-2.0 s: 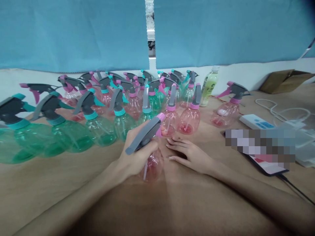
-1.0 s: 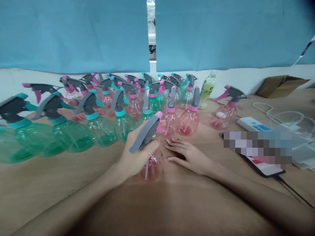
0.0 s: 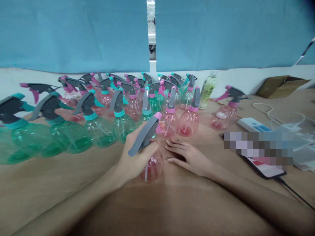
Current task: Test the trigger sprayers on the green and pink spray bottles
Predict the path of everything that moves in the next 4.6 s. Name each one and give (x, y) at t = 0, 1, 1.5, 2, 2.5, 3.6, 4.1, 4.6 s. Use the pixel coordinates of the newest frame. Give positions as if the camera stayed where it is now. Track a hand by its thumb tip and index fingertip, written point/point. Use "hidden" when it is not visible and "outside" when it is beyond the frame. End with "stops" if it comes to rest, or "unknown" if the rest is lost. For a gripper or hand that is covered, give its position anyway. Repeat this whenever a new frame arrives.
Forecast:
left hand: (156, 141)/(161, 129) (155, 141)/(157, 140) (155, 141)/(157, 142) (155, 141)/(156, 142) (154, 140)/(156, 137) (155, 141)/(157, 131) (155, 140)/(155, 137) (153, 141)/(154, 140)

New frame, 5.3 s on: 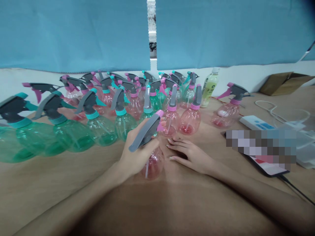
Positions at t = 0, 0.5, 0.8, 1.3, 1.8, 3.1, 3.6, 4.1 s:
pink spray bottle with grey trigger head: (151, 152) (151, 152) (151, 152) (149, 152) (150, 151) (222, 145) (218, 113) (211, 110)
left hand: (155, 138)/(157, 138) (156, 139)/(154, 138) (156, 139)/(155, 137) (157, 138)/(152, 140) (156, 139)/(156, 138) (260, 134)/(228, 111) (205, 152)/(199, 142) (204, 146)/(200, 141)
right hand: (172, 160)/(166, 147) (172, 160)/(166, 147) (172, 161)/(166, 147) (172, 161)/(166, 147) (172, 161)/(166, 147) (213, 162)/(216, 138) (214, 120)/(219, 108) (209, 116)/(215, 107)

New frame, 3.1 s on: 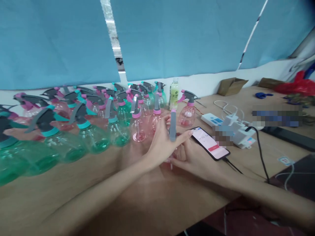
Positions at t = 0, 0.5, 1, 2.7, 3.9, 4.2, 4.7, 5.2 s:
pink spray bottle with grey trigger head: (173, 144) (178, 117) (174, 115) (173, 117) stops
pink spray bottle with grey trigger head: (188, 112) (188, 112) (188, 112) (205, 108) (92, 181) (84, 182) (97, 174) (97, 172)
left hand: (191, 132)/(175, 116) (166, 153)/(163, 145) (166, 147)/(165, 143) (184, 138)/(181, 134) (94, 167)/(94, 144) (88, 163)/(95, 147) (103, 159)/(111, 149) (103, 159)/(108, 154)
right hand: (169, 160)/(172, 139) (175, 123)/(179, 113) (172, 121)/(177, 112) (196, 121)/(205, 110) (70, 220)/(100, 172) (81, 216)/(95, 174) (138, 186)/(129, 162) (136, 177)/(130, 164)

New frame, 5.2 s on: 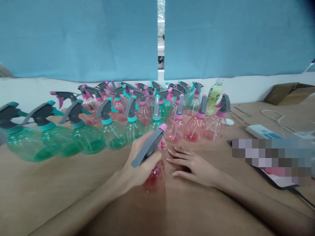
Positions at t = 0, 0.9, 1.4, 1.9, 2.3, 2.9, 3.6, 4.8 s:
left hand: (158, 152)/(163, 148) (161, 149)/(160, 148) (161, 151)/(163, 145) (160, 151)/(163, 144) (161, 151)/(164, 142) (160, 151)/(160, 146) (158, 151)/(160, 148) (158, 148)/(162, 134)
right hand: (176, 177)/(168, 161) (178, 166)/(169, 159) stops

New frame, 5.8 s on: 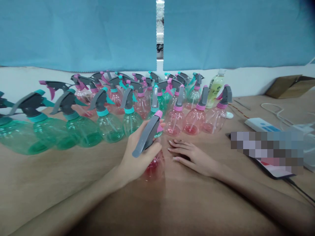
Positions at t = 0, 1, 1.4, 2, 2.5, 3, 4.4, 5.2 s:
left hand: (157, 142)/(162, 128) (155, 143)/(159, 139) (155, 144)/(158, 135) (156, 143)/(161, 132) (157, 143)/(159, 135) (157, 143)/(157, 138) (159, 141)/(157, 139) (159, 144)/(160, 141)

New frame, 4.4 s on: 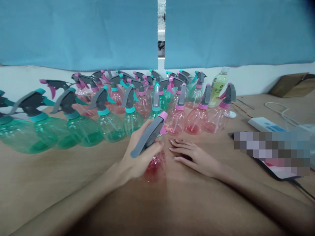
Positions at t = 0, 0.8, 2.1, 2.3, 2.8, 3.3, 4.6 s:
pink spray bottle with grey trigger head: (153, 155) (152, 155) (152, 155) (152, 155) (152, 156) (152, 156) (166, 155)
left hand: (161, 140)/(158, 139) (160, 144)/(162, 140) (162, 141)/(163, 133) (161, 141)/(163, 133) (160, 143)/(161, 139) (158, 145)/(161, 137) (172, 139)/(169, 125)

